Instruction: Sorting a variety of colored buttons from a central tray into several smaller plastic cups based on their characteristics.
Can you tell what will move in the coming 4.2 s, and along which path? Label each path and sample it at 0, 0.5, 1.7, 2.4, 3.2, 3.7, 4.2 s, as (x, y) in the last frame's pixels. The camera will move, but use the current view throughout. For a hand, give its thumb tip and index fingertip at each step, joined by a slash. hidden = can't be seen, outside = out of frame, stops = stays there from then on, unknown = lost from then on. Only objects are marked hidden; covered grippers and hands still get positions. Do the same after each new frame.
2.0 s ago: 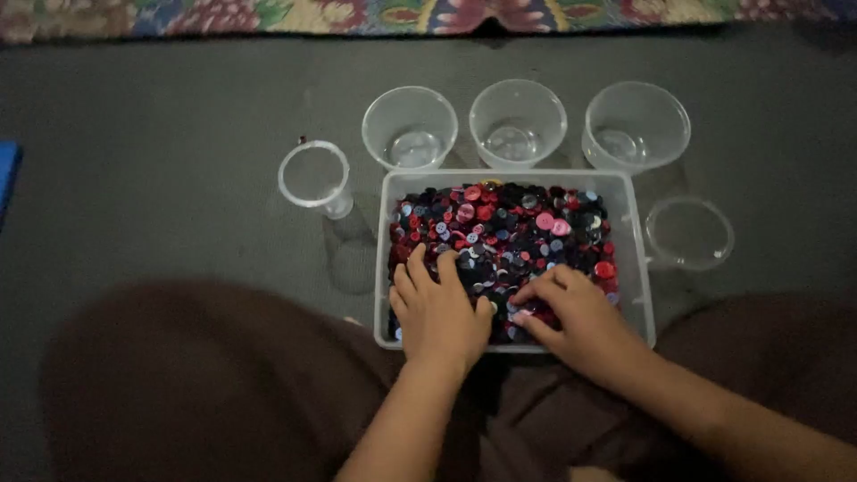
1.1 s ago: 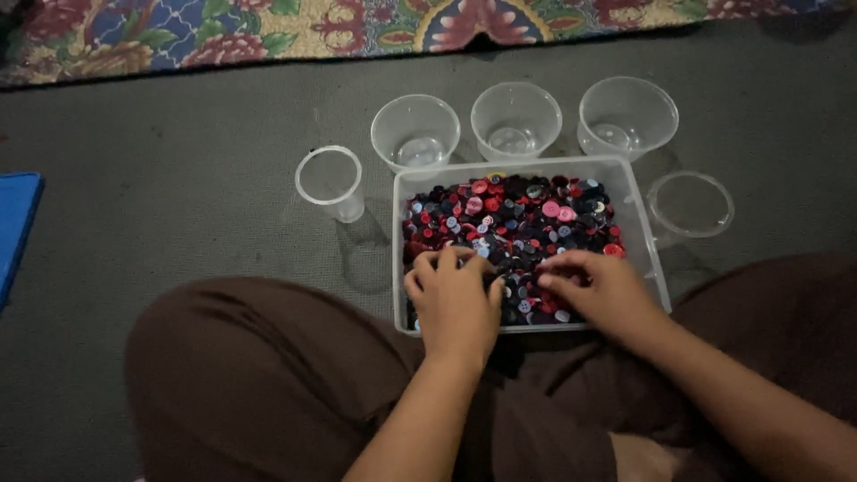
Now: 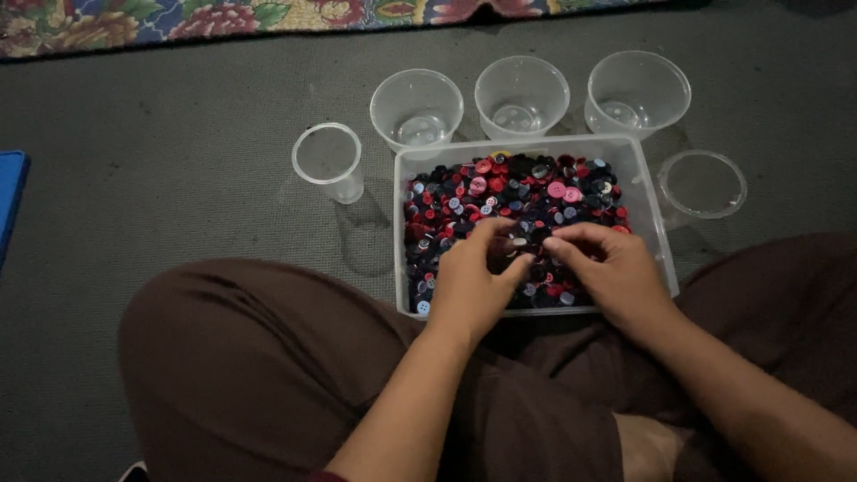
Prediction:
small clear plastic cup: (331, 159) (331, 159) (360, 176) (366, 189) stops
small pale button: (518, 242) (419, 197) hidden hidden hidden hidden hidden
left hand: (525, 262)/(512, 233) (425, 204)/(423, 201) (398, 206)/(383, 185) (506, 251)/(497, 233) (521, 255)/(522, 246) (523, 252)/(527, 242) (519, 244)/(520, 235)
right hand: (554, 249)/(550, 240) (545, 257)/(538, 248) (544, 257)/(537, 252) (538, 274)/(534, 259) (541, 256)/(535, 238) (540, 256)/(535, 238) (532, 252)/(538, 237)

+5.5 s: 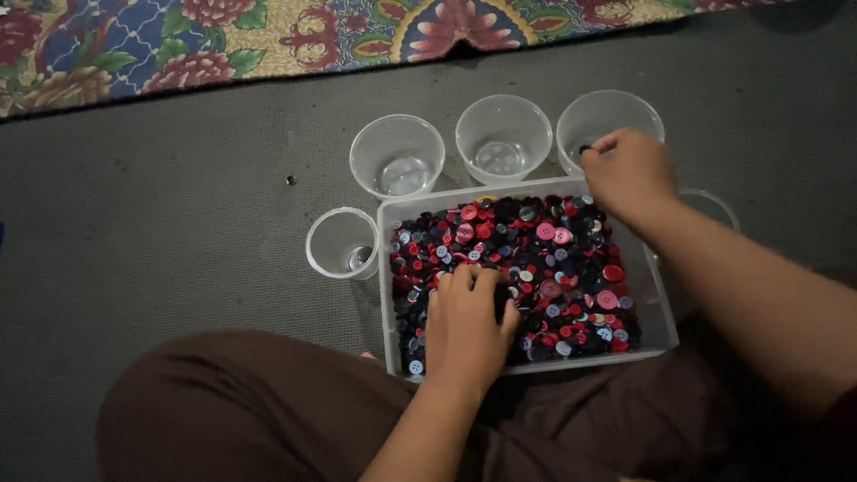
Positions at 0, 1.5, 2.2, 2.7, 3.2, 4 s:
small dark button: (585, 150) (609, 162) (609, 162) (609, 162) (609, 162) hidden
left hand: (510, 307)/(500, 283) (525, 269)/(526, 255) (545, 259)/(541, 246) (533, 266)/(532, 256) (545, 259)/(540, 249) (530, 257)/(533, 251)
right hand: (592, 162)/(596, 164) (574, 286)/(580, 267) (573, 274)/(579, 265) (567, 274)/(564, 254) (566, 268)/(567, 253) (605, 187)/(610, 168)

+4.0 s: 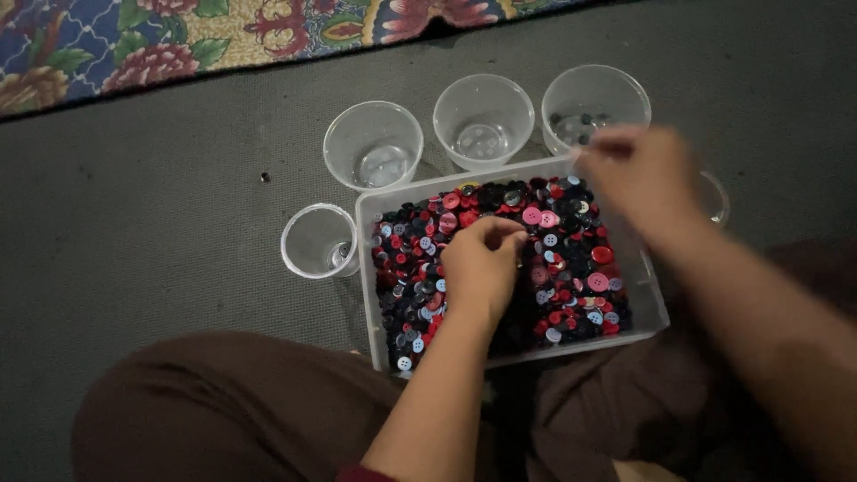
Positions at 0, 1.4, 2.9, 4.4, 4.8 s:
left hand: (515, 242)/(518, 235) (564, 218)/(558, 205) (526, 250)/(514, 246) (516, 236)/(512, 239) (544, 211)/(547, 217)
right hand: (590, 164)/(594, 143) (586, 261)/(584, 252) (556, 251)/(555, 238) (559, 223)/(560, 224) (640, 146)/(616, 158)

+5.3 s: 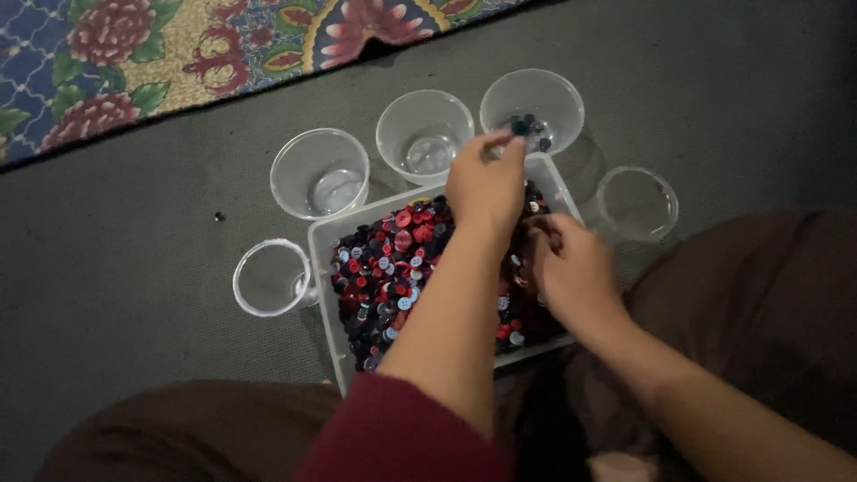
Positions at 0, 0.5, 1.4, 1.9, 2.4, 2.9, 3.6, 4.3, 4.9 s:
left hand: (518, 142)/(509, 141) (479, 258)/(487, 269) (492, 260)/(492, 254) (482, 254)/(474, 257) (489, 269)/(484, 267) (490, 261)/(491, 262) (498, 198)/(495, 200) (498, 261)/(487, 246) (487, 270)/(483, 266)
right hand: (534, 232)/(525, 233) (534, 271)/(538, 265) (526, 271)/(527, 258) (515, 267)/(520, 261) (526, 243)/(530, 247) (537, 141)/(538, 145) (528, 249)/(526, 240) (516, 268)/(514, 261) (512, 290)/(516, 277)

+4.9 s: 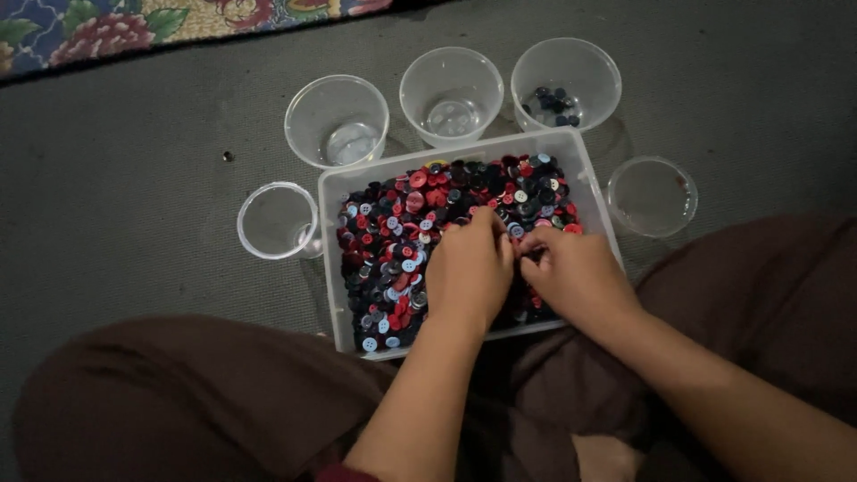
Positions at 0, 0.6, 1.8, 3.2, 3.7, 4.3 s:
left hand: (503, 241)/(498, 238) (490, 255)/(492, 243) (491, 266)/(488, 259) (503, 221)/(498, 216) (565, 119)/(548, 114) (442, 223)/(452, 224)
right hand: (523, 265)/(528, 253) (524, 265)/(531, 263) (533, 260)/(532, 263) (534, 237)/(531, 236) (548, 243)/(544, 236) (509, 259)/(505, 240)

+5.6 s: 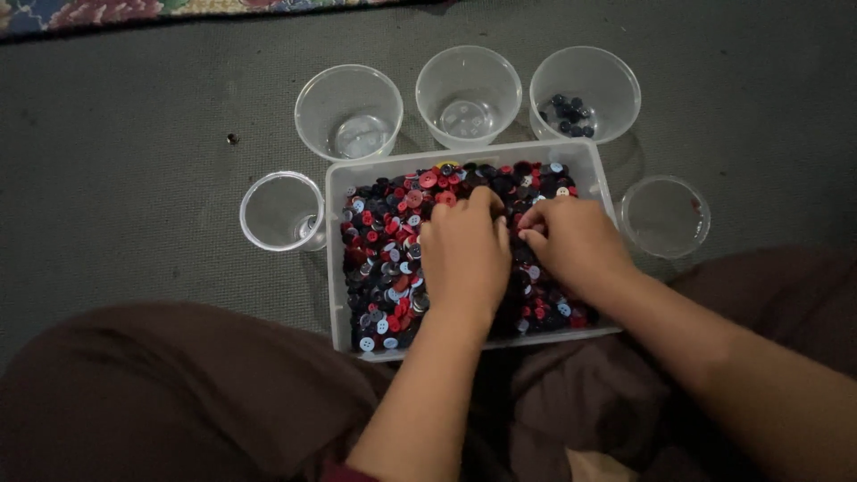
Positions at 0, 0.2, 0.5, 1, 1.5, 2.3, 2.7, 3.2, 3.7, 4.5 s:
small dark button: hidden hidden hidden hidden hidden hidden hidden (519, 207) (580, 127) hidden
left hand: (501, 223)/(495, 215) (506, 235)/(497, 225) (502, 221)/(503, 216) (444, 233)/(434, 217) (474, 235)/(466, 221) (480, 222)/(474, 223) (491, 228)/(486, 219) (509, 217)/(511, 211) stops
right hand: (531, 240)/(529, 233) (534, 237)/(532, 230) (545, 237)/(539, 222) (536, 248)/(527, 233) (520, 235)/(521, 226) (548, 181)/(548, 192) (597, 106)/(593, 106) (530, 218)/(524, 208) (597, 124)/(591, 142) (540, 217)/(531, 208)

